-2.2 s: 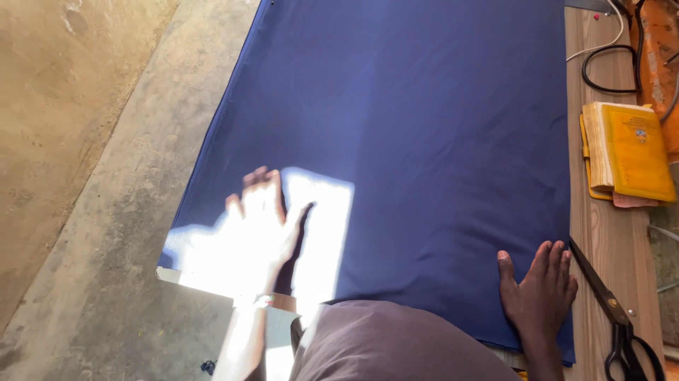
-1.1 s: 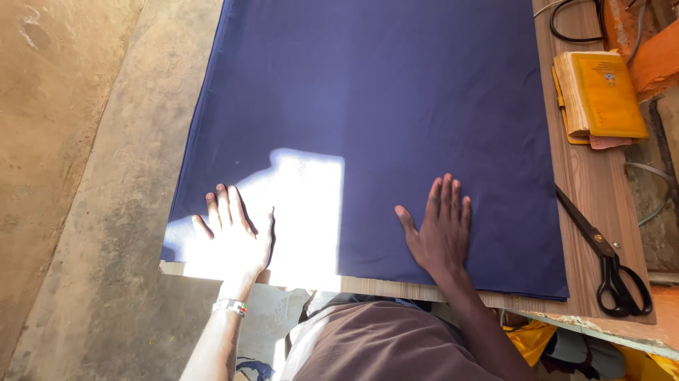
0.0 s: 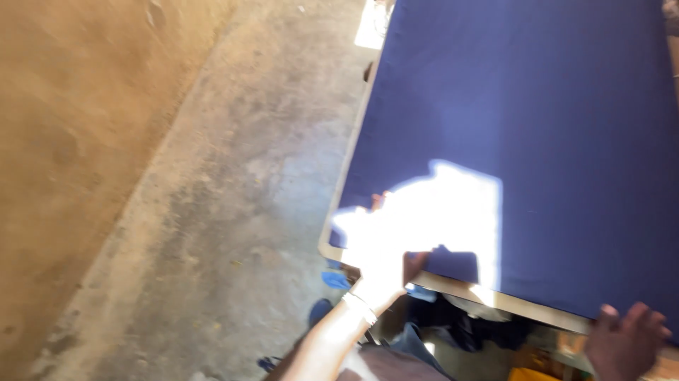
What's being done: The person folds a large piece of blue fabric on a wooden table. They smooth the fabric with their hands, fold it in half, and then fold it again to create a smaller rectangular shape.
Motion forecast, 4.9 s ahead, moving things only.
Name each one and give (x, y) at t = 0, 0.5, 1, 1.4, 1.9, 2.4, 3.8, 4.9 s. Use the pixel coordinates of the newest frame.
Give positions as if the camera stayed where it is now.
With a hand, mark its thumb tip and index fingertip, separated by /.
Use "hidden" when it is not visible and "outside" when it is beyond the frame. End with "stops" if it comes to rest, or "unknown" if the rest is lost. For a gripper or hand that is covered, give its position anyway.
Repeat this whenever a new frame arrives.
large blue fabric sheet: hidden hidden hidden hidden (215, 129) (211, 90) (210, 94) (209, 114)
left hand: (416, 251)/(427, 241) (350, 268)/(337, 240) (308, 261)/(318, 232) (216, 234)/(226, 218) (80, 56)/(104, 57) (192, 146)/(195, 118) (160, 114)/(164, 120) (199, 155)/(205, 156)
right hand: (611, 309)/(637, 318) (411, 207)/(434, 194) (307, 178)/(336, 146) (294, 192)/(324, 168) (216, 129)/(235, 125) (245, 152)/(237, 145) (246, 166)/(240, 187) (217, 223)/(214, 213)

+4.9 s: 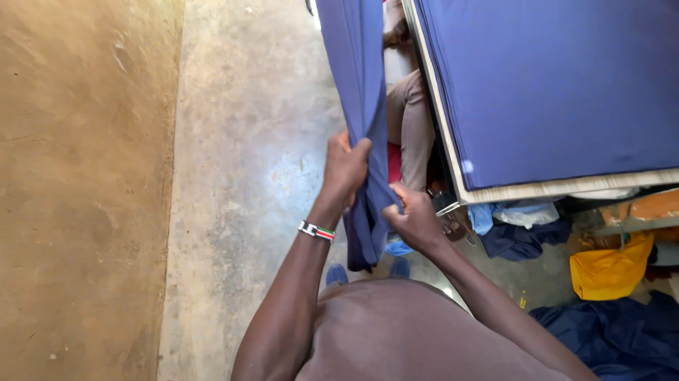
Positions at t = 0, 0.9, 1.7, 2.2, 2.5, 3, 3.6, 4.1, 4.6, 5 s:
large blue fabric sheet: (361, 106) (319, 110) (348, 138) (343, 114) (326, 118) (323, 115) (311, 114) (324, 132) (325, 127) (316, 121)
left hand: (371, 146)/(375, 145) (335, 142)/(328, 133) (252, 210)/(245, 220) (364, 188)/(356, 203) (345, 191)/(330, 222) (347, 183)/(343, 198) (346, 198)/(339, 206) (339, 213)/(341, 210) (347, 218)/(343, 227) (343, 229)/(343, 229)
right hand: (393, 206)/(385, 199) (442, 238)/(437, 231) (471, 211)/(471, 217) (367, 215)/(374, 210) (353, 227)/(361, 222) (354, 209)/(359, 206) (348, 224)/(350, 219) (348, 225)/(348, 215) (346, 238)/(351, 225) (344, 241)/(348, 232)

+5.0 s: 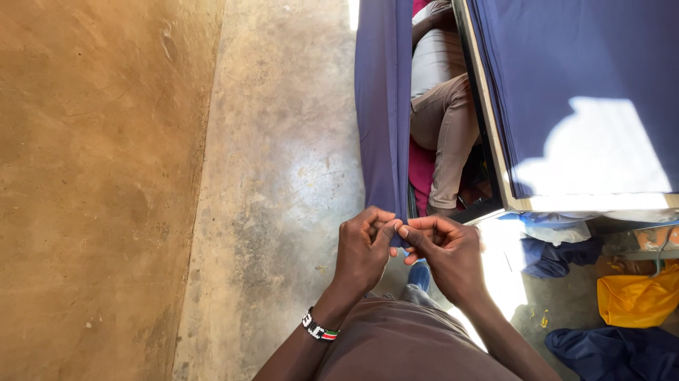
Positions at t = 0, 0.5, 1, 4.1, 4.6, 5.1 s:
large blue fabric sheet: (383, 111) (378, 108) (381, 99) outside (648, 50) (638, 62)
left hand: (398, 221)/(398, 220) (399, 217)/(402, 230) (406, 209)/(405, 225) unknown
right hand: (401, 232)/(404, 224) (402, 235)/(403, 227) (400, 226)/(401, 227) outside outside outside

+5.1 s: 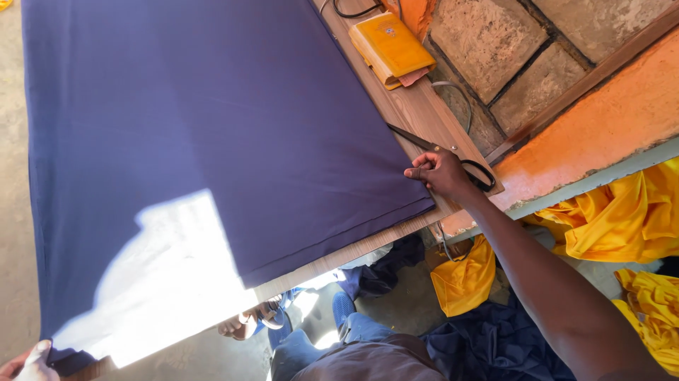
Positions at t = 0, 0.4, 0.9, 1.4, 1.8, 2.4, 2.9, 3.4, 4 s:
large blue fabric sheet: (202, 148) (202, 152) (214, 169) (223, 176) (218, 175) (221, 179) (219, 179) (226, 184) (218, 181)
left hand: (20, 320)/(13, 327) (43, 341)/(54, 329) (49, 338)/(41, 346) (51, 343)/(48, 350) (53, 343)/(48, 353) (55, 341)/(49, 352) (55, 345)/(52, 351) (55, 346)/(50, 353) (53, 347)/(48, 355)

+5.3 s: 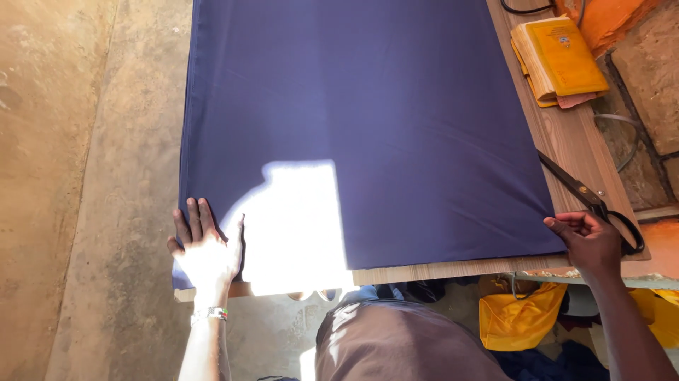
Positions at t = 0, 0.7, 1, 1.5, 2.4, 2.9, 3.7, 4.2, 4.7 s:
large blue fabric sheet: (350, 138) (355, 122) (360, 122) (382, 119) (444, 119) (437, 112) (432, 106) (423, 103) (423, 102)
left hand: (242, 219)/(199, 202) (237, 228)/(198, 205) (239, 224)/(201, 206) (519, 194)/(520, 179) (574, 224)/(563, 235) (569, 224)/(562, 238) (573, 228)/(558, 239) (559, 230)/(552, 240) (566, 230)/(551, 238)
right hand: (547, 220)/(556, 220) (496, 224)/(524, 189) (503, 226)/(530, 194) (511, 231)/(538, 201) (572, 242)/(580, 244) (580, 241)/(585, 246) (568, 240)/(575, 242) (570, 244)/(580, 248) (570, 243)/(581, 245)

